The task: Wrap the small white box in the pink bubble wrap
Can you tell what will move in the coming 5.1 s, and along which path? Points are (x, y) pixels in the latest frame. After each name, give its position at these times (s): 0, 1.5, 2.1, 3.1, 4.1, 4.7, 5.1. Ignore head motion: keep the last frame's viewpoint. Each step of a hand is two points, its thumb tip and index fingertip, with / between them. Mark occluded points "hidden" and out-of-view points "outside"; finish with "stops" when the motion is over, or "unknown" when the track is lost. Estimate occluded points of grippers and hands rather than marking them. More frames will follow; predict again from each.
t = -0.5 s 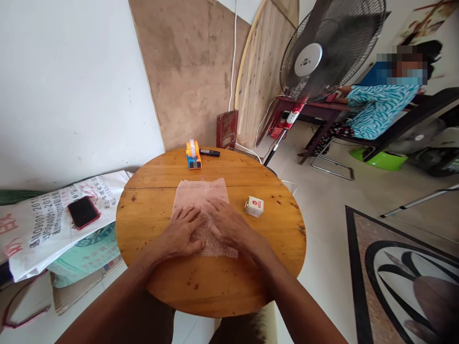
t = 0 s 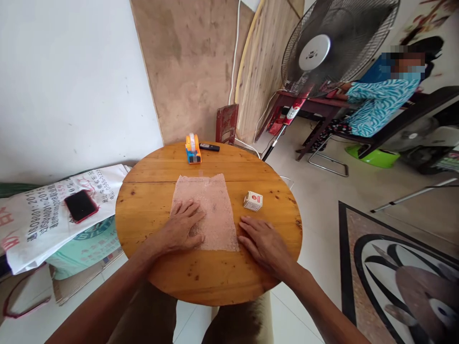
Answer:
small white box: (253, 201) (219, 197) (199, 207) (205, 207) stops
pink bubble wrap sheet: (206, 212) (206, 212) (206, 212) (203, 213) (203, 199) (204, 200) (205, 203)
left hand: (200, 237)/(206, 215) (179, 230)/(187, 215) (178, 229)/(187, 215) (186, 252)/(187, 251) (198, 208)/(193, 200) (198, 205)/(194, 207) (200, 206)/(195, 209)
right hand: (243, 233)/(239, 226) (220, 210)/(220, 193) (203, 218)/(200, 203) (215, 194)/(212, 190) (210, 203)/(213, 203) (210, 202)/(217, 204) (211, 205)/(217, 206)

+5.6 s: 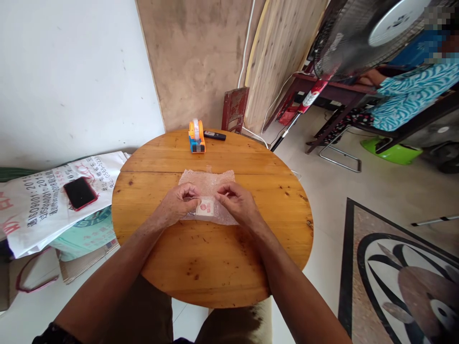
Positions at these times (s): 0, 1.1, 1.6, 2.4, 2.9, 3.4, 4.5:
pink bubble wrap sheet: (207, 197) (205, 195) (207, 195) (214, 194) (216, 195) (217, 197) (213, 198)
left hand: (202, 202)/(199, 197) (181, 202)/(173, 201) (191, 207)/(182, 207) (199, 204)/(196, 205) (201, 211)/(202, 208) (203, 208)/(206, 205) (204, 207)/(208, 203)
right hand: (216, 195)/(219, 196) (201, 215)/(198, 209) (201, 215)/(199, 209) (203, 214)/(197, 188) (204, 213)/(201, 181) (221, 209)/(213, 184) (224, 206)/(231, 193)

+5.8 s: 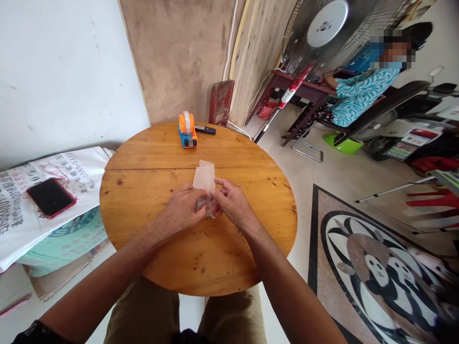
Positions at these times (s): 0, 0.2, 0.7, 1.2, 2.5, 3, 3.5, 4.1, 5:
left hand: (201, 204)/(210, 201) (202, 204)/(209, 189) (206, 200)/(204, 188) (201, 204)/(207, 189) (203, 201)/(213, 198) stops
right hand: (211, 191)/(210, 179) (215, 197)/(211, 181) (215, 205)/(208, 181) (221, 188)/(211, 179) (207, 161)/(210, 158) (204, 153)/(209, 161) (203, 156)/(206, 167) (208, 152)/(205, 162) (204, 169)/(206, 160)

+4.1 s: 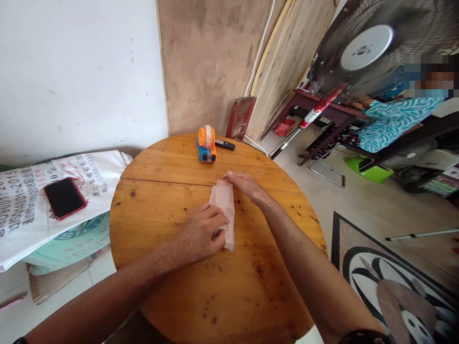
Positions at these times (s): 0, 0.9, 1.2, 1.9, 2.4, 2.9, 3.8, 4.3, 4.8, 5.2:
small white box: hidden hidden hidden hidden hidden hidden (221, 236) (228, 226) (226, 235) (228, 240)
pink bubble wrap sheet: (223, 213) (222, 215) (221, 215) (224, 219) (222, 238) (221, 240) (222, 230) (228, 222) (226, 231) (228, 236)
strip of clear tape: (222, 183) hidden hidden (231, 201) (229, 263) (233, 270) hidden hidden hidden hidden
left hand: (218, 229)/(228, 228) (218, 229)/(227, 228) (219, 230)/(229, 229) (214, 227)/(210, 224) (219, 233)/(220, 227) (208, 246)/(218, 230) (225, 217)/(218, 222) (229, 227)/(229, 216) (235, 239)/(233, 219) (234, 247)/(235, 224)
right hand: (226, 172)/(222, 180) (219, 188)/(222, 178) (220, 188)/(222, 178) (229, 200)/(227, 193) (226, 248)/(221, 244) (230, 254)/(224, 249) (236, 217)/(227, 212) (235, 231)/(233, 193) (240, 220)/(234, 204) (240, 214)/(233, 217)

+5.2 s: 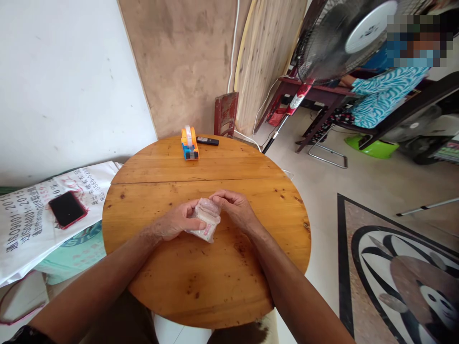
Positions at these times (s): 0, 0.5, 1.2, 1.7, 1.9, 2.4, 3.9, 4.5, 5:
small white box: (205, 223) (206, 218) (203, 216) (199, 216) (200, 216) (197, 216) (200, 212) stops
left hand: (208, 226)/(213, 209) (209, 217)/(211, 205) (205, 212)/(204, 209) (197, 210)/(202, 203) (198, 209)/(203, 207) (196, 207)/(200, 210) (196, 207)/(199, 204) stops
right hand: (213, 198)/(210, 202) (214, 194)/(214, 201) (207, 204)/(202, 209) (205, 204)/(198, 204) (204, 204)/(197, 205) (201, 211)/(196, 207) (212, 206)/(203, 203) (207, 211)/(203, 208) (204, 212)/(200, 212)

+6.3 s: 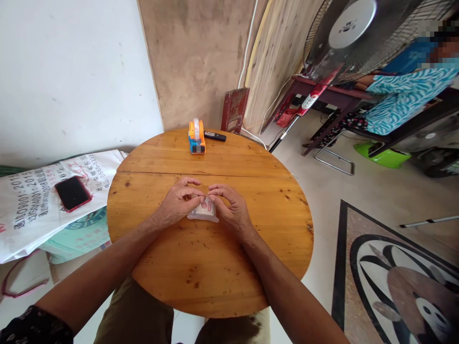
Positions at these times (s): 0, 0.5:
left hand: (203, 197)/(205, 199) (205, 201)/(205, 190)

